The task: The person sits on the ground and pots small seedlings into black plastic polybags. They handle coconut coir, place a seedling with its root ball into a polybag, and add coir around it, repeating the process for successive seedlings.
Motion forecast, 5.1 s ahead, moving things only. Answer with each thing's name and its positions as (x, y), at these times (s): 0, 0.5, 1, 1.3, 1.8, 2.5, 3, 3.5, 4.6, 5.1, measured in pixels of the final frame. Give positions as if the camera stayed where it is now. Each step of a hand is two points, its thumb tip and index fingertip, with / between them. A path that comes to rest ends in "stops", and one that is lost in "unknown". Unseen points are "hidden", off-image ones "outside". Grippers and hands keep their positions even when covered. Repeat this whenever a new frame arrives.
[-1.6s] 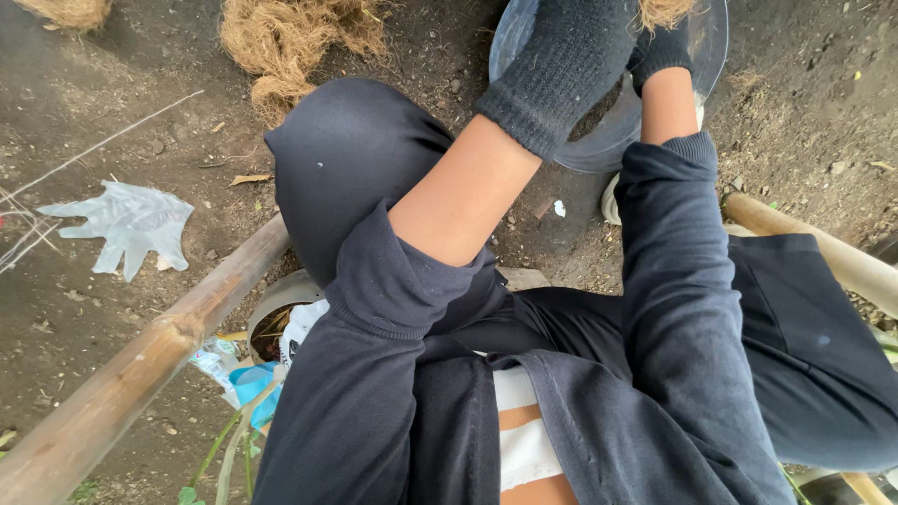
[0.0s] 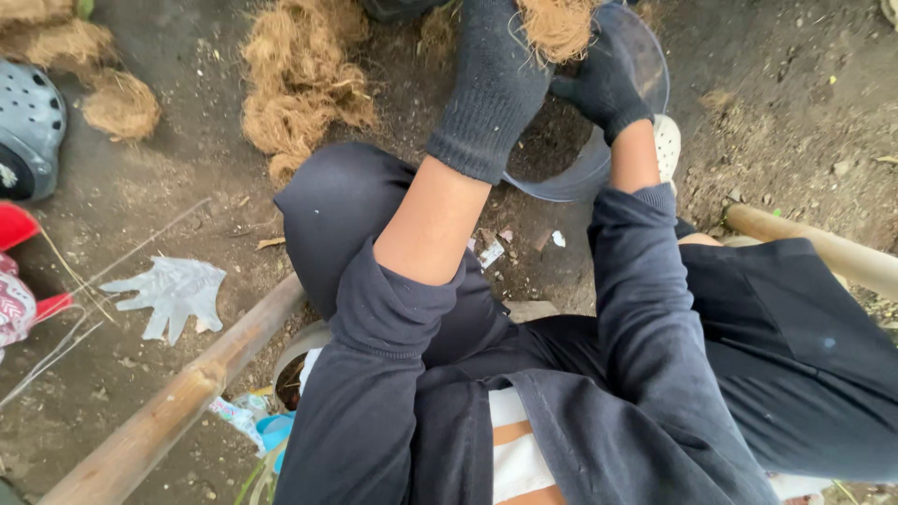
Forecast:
brown coconut coir wad: hidden outside outside outside outside outside outside outside (694, 43) (771, 85)
small green seedling: hidden (595, 75) (595, 75) (595, 75) (595, 75) (595, 75) (595, 75) (620, 64) (835, 143) (812, 111)
right hand: (551, 75)/(556, 32) (730, 39)/(717, 6) (687, 64)/(702, 41) (637, 102)/(627, 89) (642, 62)/(627, 71) (611, 82)/(606, 75) (614, 90)/(605, 82) (625, 67)/(629, 54) (876, 204)/outside (854, 161)/(877, 129)

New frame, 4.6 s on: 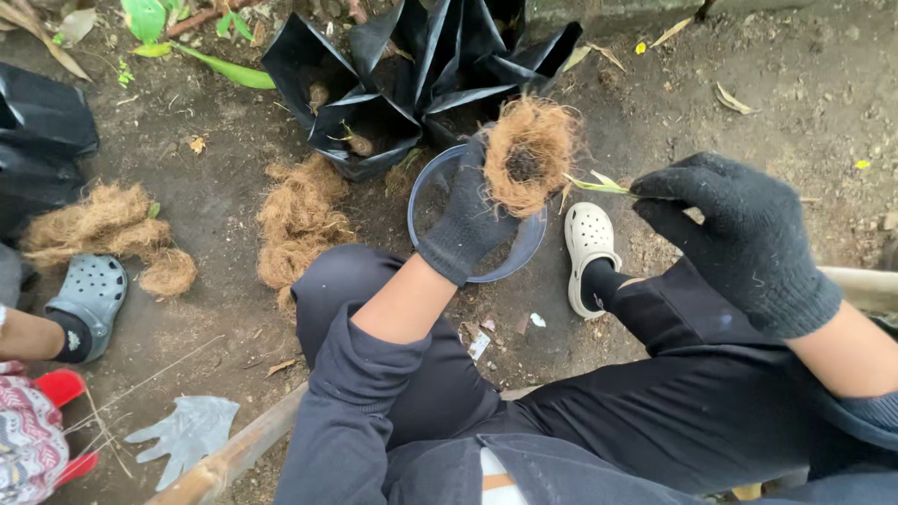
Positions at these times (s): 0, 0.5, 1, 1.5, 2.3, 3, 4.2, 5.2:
brown coconut coir wad: (529, 154) (577, 166) (572, 178) (567, 177) (543, 157) (582, 105) (558, 97) (521, 91)
small green seedling: (600, 185) (592, 174) (590, 173) (577, 182) (542, 116) (584, 73) (546, 72) (516, 63)
left hand: (495, 145)/(517, 118) (552, 177)/(558, 131) (569, 219)/(573, 173) (587, 209)/(585, 145) (543, 142)/(555, 113) (571, 126)/(567, 90) (583, 116)/(572, 84) (551, 99)/(548, 78)
right hand: (639, 213)/(638, 188) (631, 194)/(629, 174) (625, 188)/(618, 167) (608, 193)/(597, 169) (585, 176)/(610, 117) (594, 148)/(595, 118) (570, 126)/(572, 67) (548, 122)/(554, 72)

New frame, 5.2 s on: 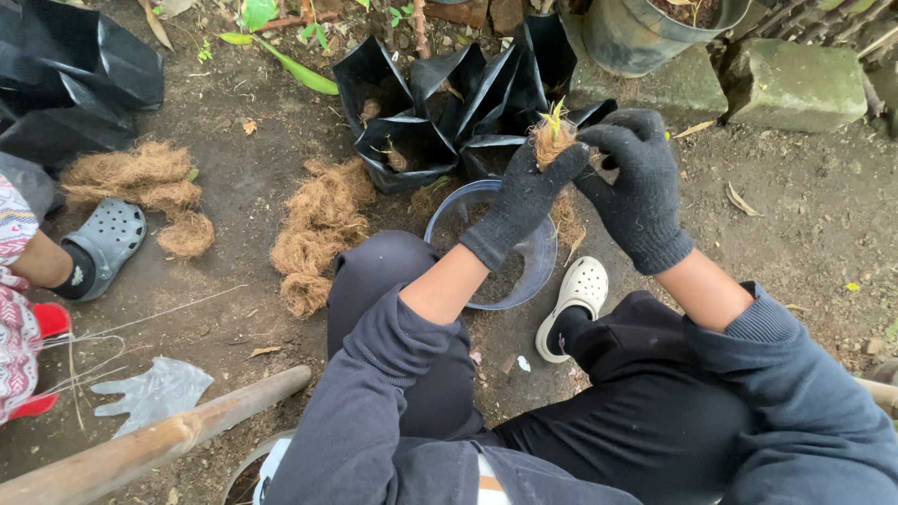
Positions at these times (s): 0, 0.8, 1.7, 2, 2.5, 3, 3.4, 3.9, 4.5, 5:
brown coconut coir wad: (554, 143) (569, 170) (572, 182) (561, 185) (562, 177) (556, 176) (558, 183) (555, 179) (514, 142) (512, 142)
small green seedling: (554, 121) (571, 149) (576, 160) (568, 169) (555, 149) (558, 149) (556, 155) (556, 146) (496, 107) (494, 110)
left hand: (579, 157)/(579, 139) (587, 185)/(597, 167) (567, 193)/(577, 159) (570, 196)/(554, 140) (574, 191)/(568, 148) (540, 141)/(566, 128) (558, 177)/(560, 142) (536, 142)/(556, 139) (487, 123)/(510, 116) (488, 131)/(514, 125)
right hand: (573, 174)/(586, 132) (569, 205)/(575, 140) (561, 208)/(559, 157) (552, 201)/(557, 160) (555, 200)/(570, 144) (557, 187)/(564, 152) (565, 182)/(565, 159) (566, 171)/(563, 150) (541, 203)/(535, 170) (534, 208)/(523, 159)

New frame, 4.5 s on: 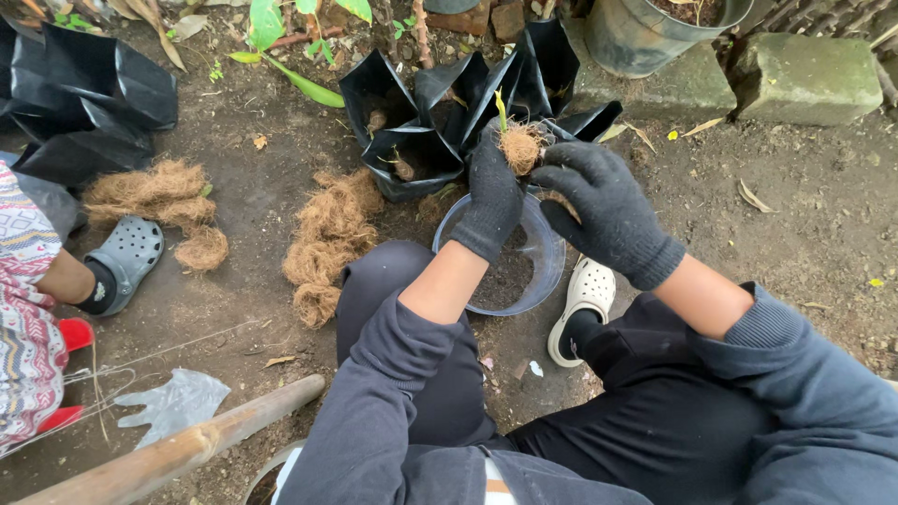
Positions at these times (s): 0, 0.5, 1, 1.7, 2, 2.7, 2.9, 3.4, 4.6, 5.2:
brown coconut coir wad: (521, 147) (518, 147) (517, 143) (533, 148) (519, 144) (544, 163) (553, 171) (561, 191) (438, 196) (493, 270)
small green seedling: (501, 114) (499, 117) (494, 113) (517, 130) (497, 126) (538, 149) (549, 157) (559, 178) (456, 182) (481, 248)
left hand: (493, 129)/(516, 122) (494, 137)/(520, 130) (492, 129)/(526, 127) (493, 139)/(525, 137) (481, 138)/(506, 134) (520, 148)/(535, 127) (528, 153)/(547, 133) (540, 177)/(575, 166) (436, 199)/(447, 188) (460, 240)/(476, 212)
right hand: (548, 207)/(541, 174) (542, 212)/(529, 164) (540, 213)/(521, 178) (533, 218)/(506, 180) (533, 209)/(507, 169) (543, 196)/(549, 150) (542, 206)/(557, 151) (563, 216)/(570, 201) (458, 194)/(459, 179) (496, 270)/(497, 265)

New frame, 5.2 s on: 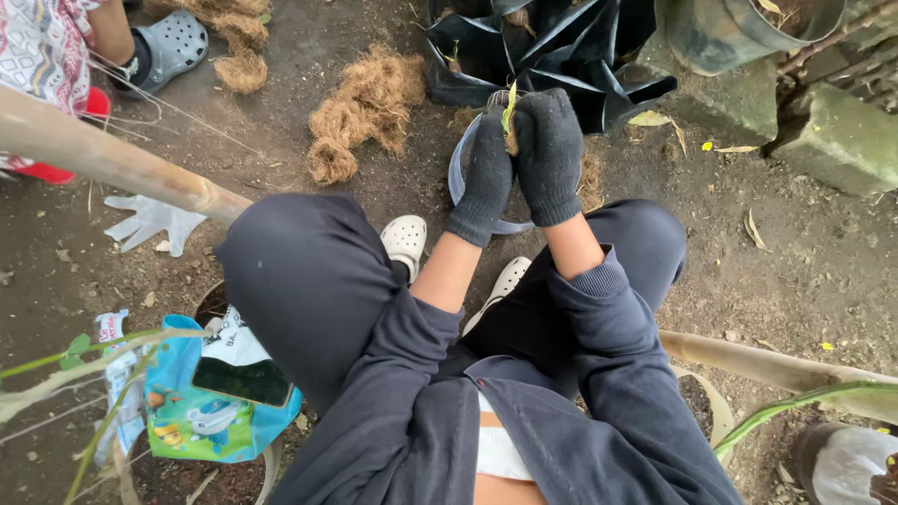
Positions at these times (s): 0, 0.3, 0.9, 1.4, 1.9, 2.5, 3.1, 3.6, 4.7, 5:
brown coconut coir wad: (511, 137) (482, 135) (464, 92) (480, 93) (481, 96) (467, 107) (479, 105) (475, 115) (469, 101) (464, 92)
small green seedling: (508, 111) (459, 115) (447, 86) (483, 84) (486, 79) (435, 90) (461, 85) (454, 97) (460, 62) (441, 60)
left hand: (489, 113)/(512, 97) (460, 114)/(485, 105) (437, 102)/(464, 84) (504, 83)/(503, 53) (505, 107)/(509, 99) (463, 83)/(483, 67) (499, 113)/(502, 105) (501, 111)/(514, 117) (492, 95)/(500, 106) (473, 84)/(488, 95)
right hand: (519, 109)/(522, 103) (499, 129)/(504, 120) (464, 127)/(467, 89) (481, 120)/(483, 82) (486, 127)/(488, 88) (474, 137)/(473, 93) (489, 131)/(492, 101) (487, 148)/(473, 126) (473, 139)/(466, 144) (495, 109)/(500, 85)

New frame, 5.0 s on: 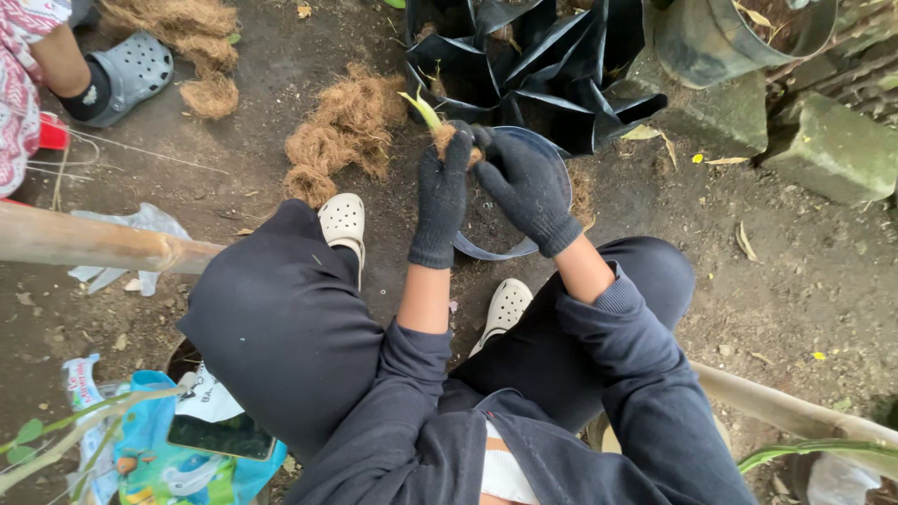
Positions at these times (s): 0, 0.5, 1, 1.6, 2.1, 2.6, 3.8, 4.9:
brown coconut coir wad: (450, 143) (480, 152) (494, 154) (489, 158) (480, 154) (461, 166) (449, 149) (472, 149)
small green seedling: (425, 111) (482, 126) (496, 124) (493, 129) (484, 117) (436, 118) (440, 122) (469, 120)
left hand: (460, 135)/(476, 141) (502, 159)/(505, 138) (511, 170)/(513, 153) (507, 166)/(505, 150) (496, 161)/(497, 147) (468, 159)/(473, 144) (448, 153)/(471, 147) (476, 155)/(492, 152)
right hand: (485, 164)/(489, 138) (494, 153)/(497, 142) (508, 153)/(512, 144) (490, 172)/(490, 162) (486, 166)/(485, 144) (463, 199)/(454, 144) (459, 166)/(467, 157) (481, 166)/(497, 154)

